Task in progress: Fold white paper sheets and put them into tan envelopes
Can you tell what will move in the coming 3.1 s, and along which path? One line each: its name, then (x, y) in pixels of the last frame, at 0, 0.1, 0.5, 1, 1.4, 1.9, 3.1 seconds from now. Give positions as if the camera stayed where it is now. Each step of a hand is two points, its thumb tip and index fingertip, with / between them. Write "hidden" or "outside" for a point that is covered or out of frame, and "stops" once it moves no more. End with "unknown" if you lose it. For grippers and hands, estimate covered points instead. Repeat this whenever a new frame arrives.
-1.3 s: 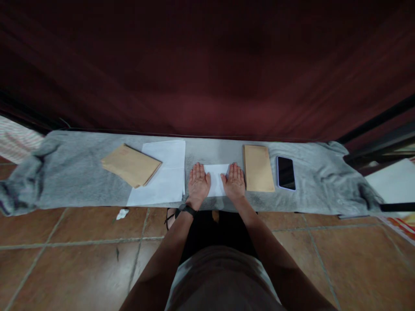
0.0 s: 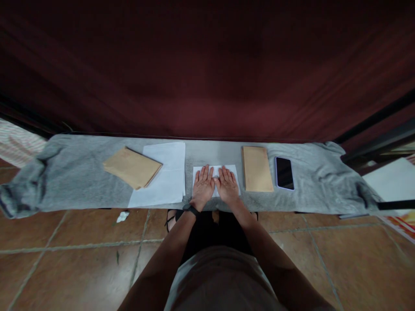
left hand: (212, 180)/(213, 169) (213, 180)/(212, 169) (213, 180)/(212, 168) (212, 180)/(209, 170) (215, 200)/(212, 186) (209, 207)/(203, 192) (230, 178)/(229, 168)
right hand: (216, 180)/(220, 170) (218, 181)/(224, 170) (223, 187)/(234, 177) (224, 201)/(231, 187) (226, 203)/(234, 188) (227, 204)/(235, 189) (224, 206)/(225, 192)

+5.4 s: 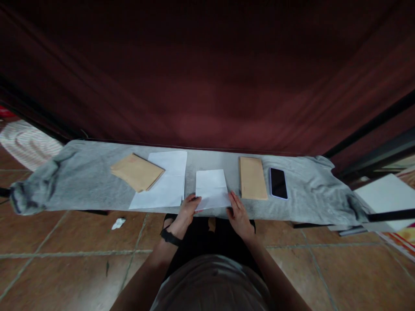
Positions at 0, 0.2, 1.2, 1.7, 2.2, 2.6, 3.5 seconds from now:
right hand: (231, 209)/(230, 194) (231, 210)/(227, 197) (224, 212)/(218, 204) (224, 213)/(218, 205) (225, 213)/(219, 205) (227, 211)/(219, 206) (227, 200)/(226, 202)

